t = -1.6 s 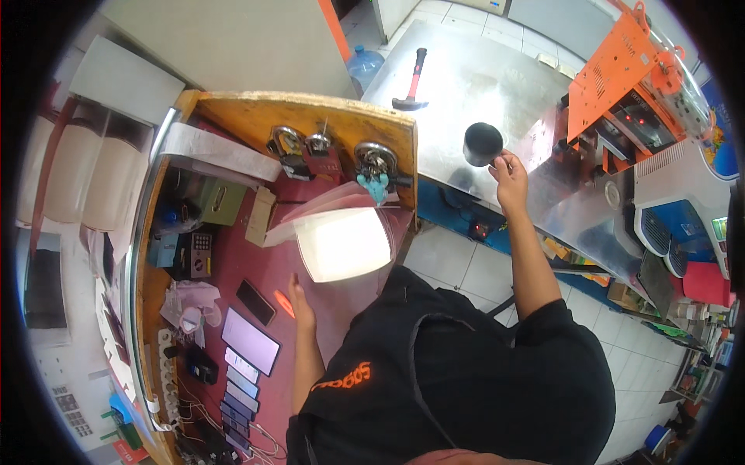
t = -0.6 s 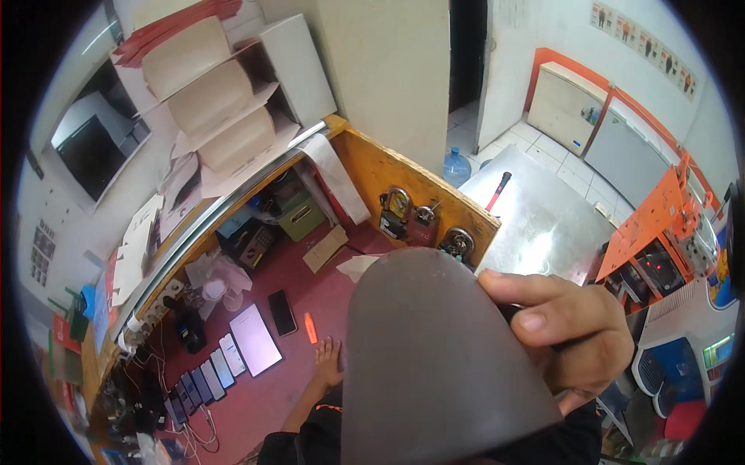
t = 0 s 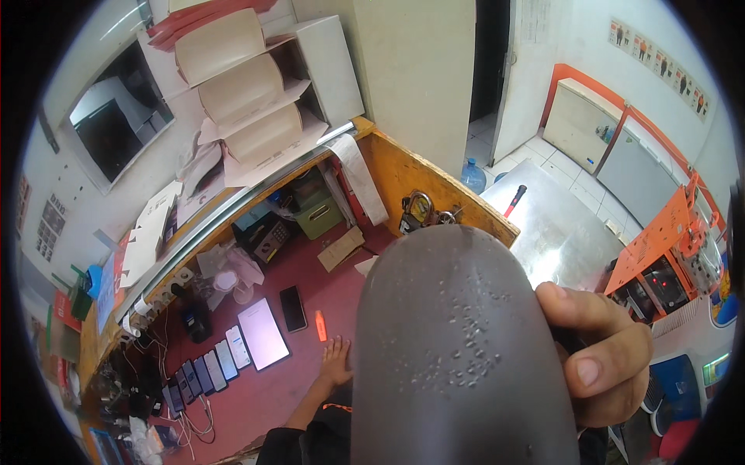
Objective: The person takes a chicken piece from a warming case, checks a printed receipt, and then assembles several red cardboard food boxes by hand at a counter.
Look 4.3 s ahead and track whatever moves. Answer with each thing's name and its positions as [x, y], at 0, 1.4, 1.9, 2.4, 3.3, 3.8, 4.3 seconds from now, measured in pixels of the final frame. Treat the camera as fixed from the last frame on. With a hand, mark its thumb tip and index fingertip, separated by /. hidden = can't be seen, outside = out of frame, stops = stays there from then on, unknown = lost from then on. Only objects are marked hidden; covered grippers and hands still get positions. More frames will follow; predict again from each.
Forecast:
black mug: [460, 355] [485, 308] [589, 194] [548, 264] [552, 288] stops
red cardboard food box: [148, 232] [148, 232] hidden hidden [128, 250] [139, 241] [133, 249]
left hand: [355, 371]/[348, 340] [355, 372]/[346, 341] [369, 356]/[362, 330] [373, 355]/[366, 331] [166, 222]/[157, 225] [164, 228]/[161, 235] [151, 244]/[146, 249]
right hand: [565, 370]/[571, 362] [665, 385]/[670, 345] [623, 231]/[614, 228] [563, 270]/[560, 271] [448, 369]/[448, 365] [451, 372]/[451, 370] [451, 377]/[450, 376]

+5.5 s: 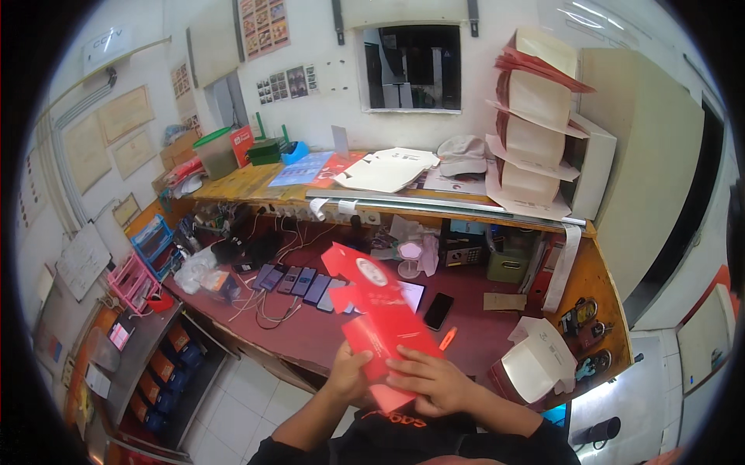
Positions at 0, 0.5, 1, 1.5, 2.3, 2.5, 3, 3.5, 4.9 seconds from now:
red cardboard food box: [382, 320] [273, 404] [246, 384] [281, 400] [250, 407] [242, 397] [273, 411] [284, 412] [246, 393]
left hand: [373, 352]/[378, 333] [274, 405]/[289, 396] [266, 412]/[277, 407] [271, 431]/[274, 428] [246, 436]/[237, 422] [216, 414]/[199, 385] [243, 417]/[253, 420] [273, 417]/[280, 422] [234, 380]/[241, 368]
right hand: [412, 393]/[393, 377] [303, 431]/[292, 410] [274, 423]/[264, 399] [293, 401]/[289, 386] [290, 425]/[285, 420] [298, 408]/[291, 404] [313, 389]/[304, 369] [287, 409]/[281, 400] [271, 419]/[259, 402]

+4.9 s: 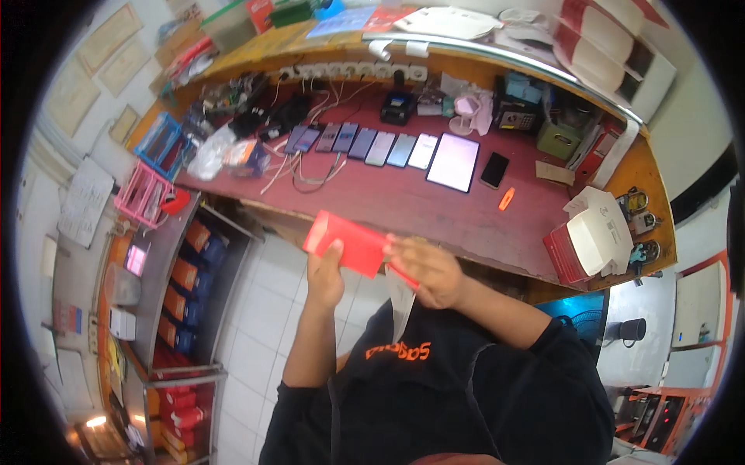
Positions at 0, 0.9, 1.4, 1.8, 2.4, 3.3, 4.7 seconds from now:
red cardboard food box: [359, 253] [522, 168] [623, 231] [654, 259] [620, 225] [613, 206] hidden
stack of nested red food boxes: [587, 239] [587, 239] [587, 235] [587, 231] [579, 248] [582, 212] [585, 205]
left hand: [335, 239]/[341, 218] [483, 207]/[488, 202] [578, 186]/[586, 172] [593, 219]/[598, 211] [585, 221]/[588, 211] [609, 242]/[610, 234] [623, 233]/[616, 230]
right hand: [404, 284]/[390, 259] [533, 251]/[576, 200] [630, 260]/[643, 248] [661, 283]/[667, 276] [627, 251]/[636, 236] [612, 251]/[620, 236] [623, 243]/[623, 239]

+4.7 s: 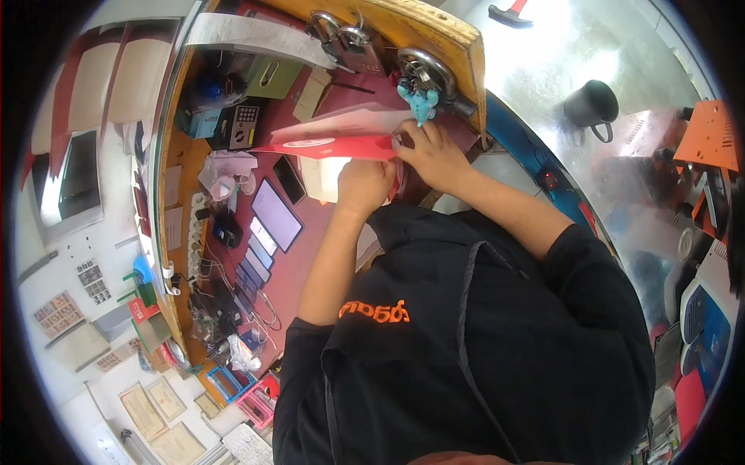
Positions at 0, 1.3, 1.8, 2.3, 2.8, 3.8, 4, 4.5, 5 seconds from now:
stack of nested red food boxes: [343, 163] [341, 170] [339, 172] [305, 191] [314, 247] [350, 294] [354, 296] [325, 260] [301, 266]
left hand: [389, 157]/[383, 159] [334, 210]/[329, 192] [339, 212]/[330, 196] [303, 237]/[310, 213] [279, 255]/[293, 229] [302, 308]/[314, 293] [305, 308]/[320, 290] [367, 332]/[330, 290] [249, 342]/[257, 289]
right hand: [409, 162]/[404, 152] [349, 129]/[364, 130] [367, 169]/[363, 133] [353, 183]/[346, 138] [365, 285]/[298, 208] [402, 312]/[330, 288] [400, 312]/[329, 292] [368, 303]/[308, 252] [371, 316]/[301, 248]

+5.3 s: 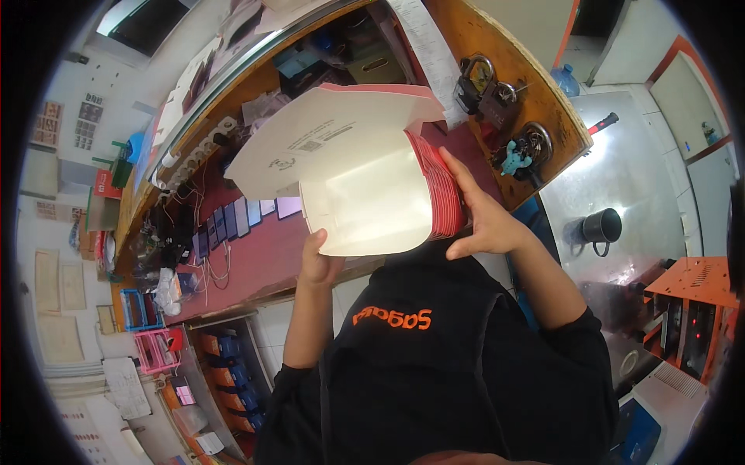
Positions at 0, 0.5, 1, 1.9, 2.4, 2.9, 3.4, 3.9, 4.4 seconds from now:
stack of nested red food boxes: [372, 192] [382, 193] [393, 186] [440, 174] [424, 181] stops
red cardboard food box: hidden hidden hidden hidden [149, 123] [155, 121] [157, 120] [85, 168] [129, 252]
left hand: [319, 231]/[339, 199] [348, 240]/[355, 210] [345, 206]/[352, 190] [396, 171]/[393, 162] [169, 181]/[167, 182] [179, 94]/[181, 100] [164, 99]/[169, 101] [102, 179]/[99, 164] [150, 259]/[159, 241]
right hand: [447, 251]/[446, 153] [434, 216]/[440, 156] [435, 189]/[443, 159] [471, 186]/[480, 177] [499, 249]/[506, 246] [437, 274]/[449, 268] [410, 295]/[422, 292] [319, 248]/[323, 237] [160, 289]/[146, 281]

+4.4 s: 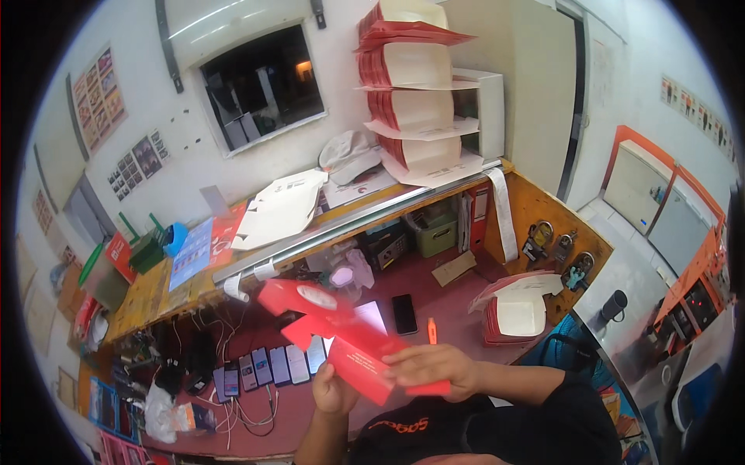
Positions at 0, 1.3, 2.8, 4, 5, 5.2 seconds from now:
red cardboard food box: [349, 343] [355, 369] [347, 367] [362, 448] outside outside
left hand: [334, 368]/[353, 347] [363, 376]/[376, 365] [355, 404]/[345, 404] [355, 455]/[364, 456] outside outside
right hand: [416, 392]/[390, 384] [399, 396]/[385, 378] [376, 386]/[369, 380] [361, 434]/[363, 428] outside outside

